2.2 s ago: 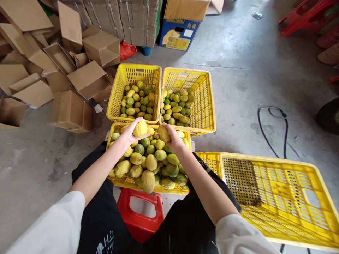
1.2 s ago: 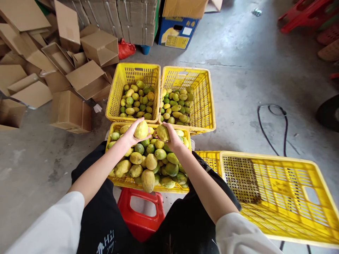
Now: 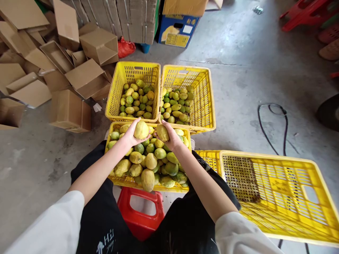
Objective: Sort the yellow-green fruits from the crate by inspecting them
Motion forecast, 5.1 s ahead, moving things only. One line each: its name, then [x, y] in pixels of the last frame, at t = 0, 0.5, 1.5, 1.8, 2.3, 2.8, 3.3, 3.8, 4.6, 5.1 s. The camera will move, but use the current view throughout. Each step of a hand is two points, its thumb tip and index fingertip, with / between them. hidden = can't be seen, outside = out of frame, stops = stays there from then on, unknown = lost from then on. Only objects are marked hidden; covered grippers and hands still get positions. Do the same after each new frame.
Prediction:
right hand: [158, 120]/[159, 124] [159, 122]/[160, 125] [163, 123]/[160, 125] [161, 122]/[161, 123] [162, 125]/[157, 126] [159, 123]/[161, 125] [164, 124]/[157, 124] [161, 122]/[160, 125] [160, 121]/[159, 125] [163, 122]/[155, 124]

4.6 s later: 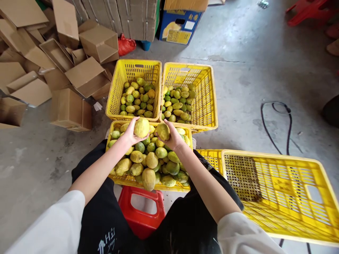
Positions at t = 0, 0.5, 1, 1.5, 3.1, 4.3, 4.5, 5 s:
blemished dark yellow lemon: hidden hidden hidden hidden hidden [156, 130] [157, 128] [165, 128]
left hand: [140, 116]/[143, 120] [145, 118]/[148, 121] [144, 118]/[149, 121] [142, 121]/[145, 124] [128, 138]/[130, 135] [145, 121]/[144, 124] [145, 112]/[147, 117] [147, 110]/[146, 114]
right hand: [161, 120]/[159, 124] [164, 121]/[156, 123] [162, 120]/[160, 125] [163, 129]/[157, 128] [159, 144]/[156, 138] [155, 127]/[159, 124] [156, 118]/[157, 120] [165, 112]/[161, 117]

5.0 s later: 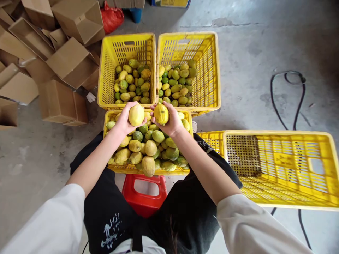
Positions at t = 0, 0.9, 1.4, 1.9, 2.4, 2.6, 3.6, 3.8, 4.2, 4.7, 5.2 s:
blemished dark yellow lemon: [161, 114] [161, 116] [171, 111] [166, 114] [168, 114] [166, 115] [169, 114] [167, 114] [166, 115] stops
left hand: [138, 95]/[139, 101] [136, 105]/[136, 104] [134, 102]/[135, 105] [135, 105]/[137, 104] [137, 104]/[134, 105] [134, 102]/[134, 105] [131, 102]/[132, 105] [137, 109]/[141, 107] [138, 101]/[139, 106] [136, 108]/[139, 106] [136, 100]/[139, 104]
right hand: [160, 96]/[155, 102] [156, 99]/[159, 105] [171, 93]/[167, 101] [166, 100]/[162, 103] [164, 99]/[161, 104] [164, 96]/[161, 104] [166, 95]/[165, 103] [165, 103]/[163, 105] [162, 97]/[163, 106] [157, 100]/[162, 108] [158, 100]/[160, 106]

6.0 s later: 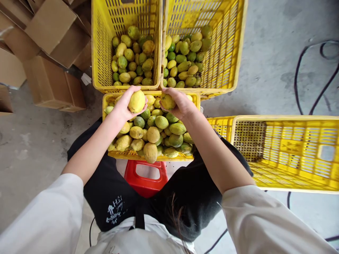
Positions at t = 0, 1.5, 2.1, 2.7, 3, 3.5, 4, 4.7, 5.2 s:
smooth bright yellow lemon: [137, 101] [143, 103] [137, 100] [130, 108] [131, 106] [131, 101] [126, 97] [127, 101] [135, 96]
blemished dark yellow lemon: [168, 99] [169, 99] [167, 98] [178, 108] [179, 109] [167, 101] [158, 97] [169, 98] [161, 93]
left hand: [140, 81]/[139, 85] [146, 87]/[144, 89] [135, 85]/[135, 89] [126, 97]/[127, 99] [128, 91]/[131, 95] [129, 90]/[138, 88] [125, 83]/[124, 83] [127, 88]/[126, 87] [133, 81]/[135, 84]
right hand: [156, 80]/[164, 91] [161, 77]/[166, 91] [161, 76]/[166, 87] [180, 95]/[178, 100] [174, 91]/[178, 97] [163, 75]/[164, 91] [162, 74]/[162, 90] [167, 78]/[168, 91] [156, 72]/[160, 85]

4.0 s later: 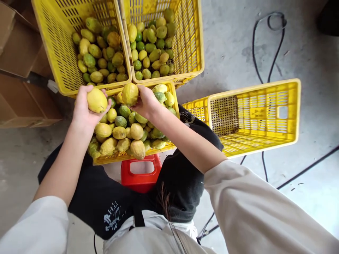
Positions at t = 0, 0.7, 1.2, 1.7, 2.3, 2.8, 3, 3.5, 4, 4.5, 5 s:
smooth bright yellow lemon: [97, 100] [101, 104] [108, 97] [108, 97] [103, 104] [112, 107] [114, 103] [113, 101] [115, 106] stops
blemished dark yellow lemon: [130, 94] [142, 92] [132, 89] [137, 90] [149, 98] [144, 97] [137, 95] [139, 96] [143, 96] [141, 95] [140, 97]
left hand: [92, 85]/[91, 85] [97, 90]/[96, 89] [101, 82]/[104, 85] [101, 87]/[106, 83] [95, 90]/[98, 94] [112, 89]/[114, 96] [112, 85]/[114, 90] [107, 79]/[116, 88] [111, 88]/[116, 90] [115, 89]/[116, 91] [111, 87]/[118, 90]
right hand: [127, 69]/[133, 86] [133, 73]/[139, 86] [121, 68]/[128, 81] [129, 72]/[133, 82] [139, 78]/[146, 88] [134, 74]/[137, 87] [129, 74]/[130, 86] [137, 85]/[132, 87] [132, 77]/[136, 87] [129, 69]/[136, 83] [136, 77]/[137, 86]

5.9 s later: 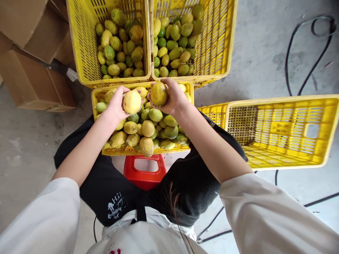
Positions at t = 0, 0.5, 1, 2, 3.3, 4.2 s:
left hand: [134, 81]/[137, 86] [134, 84]/[131, 87] [131, 81]/[134, 88] [133, 81]/[131, 87] [126, 87]/[131, 82] [129, 89]/[135, 86]
right hand: [152, 70]/[154, 82] [150, 65]/[150, 81] [142, 71]/[153, 84] [144, 68]/[151, 84] [158, 61]/[152, 85] [157, 70]/[154, 82]

